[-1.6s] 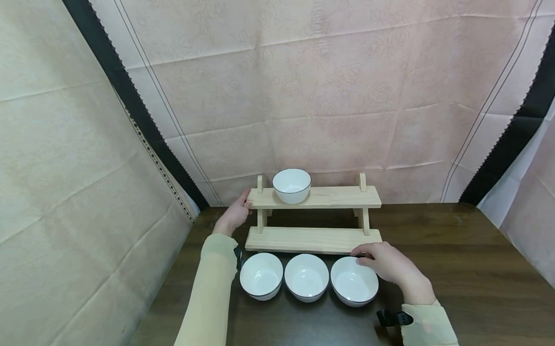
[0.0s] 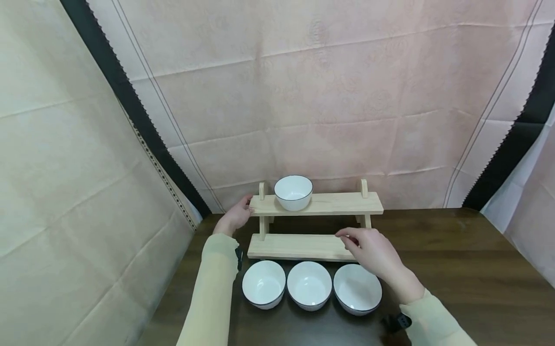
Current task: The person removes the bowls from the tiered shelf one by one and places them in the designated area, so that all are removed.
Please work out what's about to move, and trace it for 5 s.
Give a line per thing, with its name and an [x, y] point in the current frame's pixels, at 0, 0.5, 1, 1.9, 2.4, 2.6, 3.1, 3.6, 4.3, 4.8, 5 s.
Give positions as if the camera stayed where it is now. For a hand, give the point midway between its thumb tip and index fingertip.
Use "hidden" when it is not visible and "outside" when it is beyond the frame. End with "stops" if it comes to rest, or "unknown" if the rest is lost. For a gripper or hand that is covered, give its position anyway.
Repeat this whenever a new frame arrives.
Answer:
white bowl with dark rim: [293, 192] [293, 192] [293, 191] [294, 191] [296, 192] [296, 192] [298, 192] [299, 193] [303, 196] [308, 202] [313, 213]
right hand: [337, 238] [319, 211] [308, 188] [308, 189] [309, 191] [310, 192] [311, 193] [314, 195] [317, 200] [321, 210] [328, 217]

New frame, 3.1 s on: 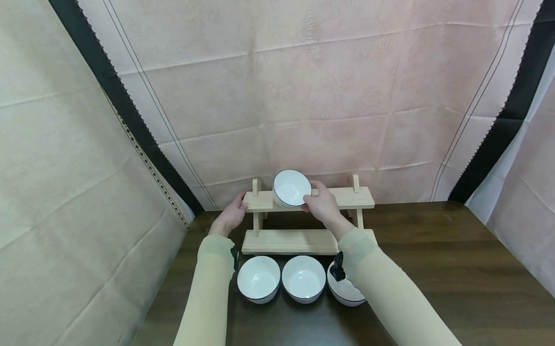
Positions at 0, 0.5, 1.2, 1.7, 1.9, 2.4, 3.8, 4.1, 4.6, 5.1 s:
white bowl with dark rim: [291, 188] [293, 189] [297, 192] [301, 198] [307, 208] [340, 232] [404, 278] [403, 282] stops
right hand: [305, 189] [307, 190] [311, 196] [315, 206] [322, 212] [357, 233] [411, 262] [408, 262] [403, 263] [402, 264]

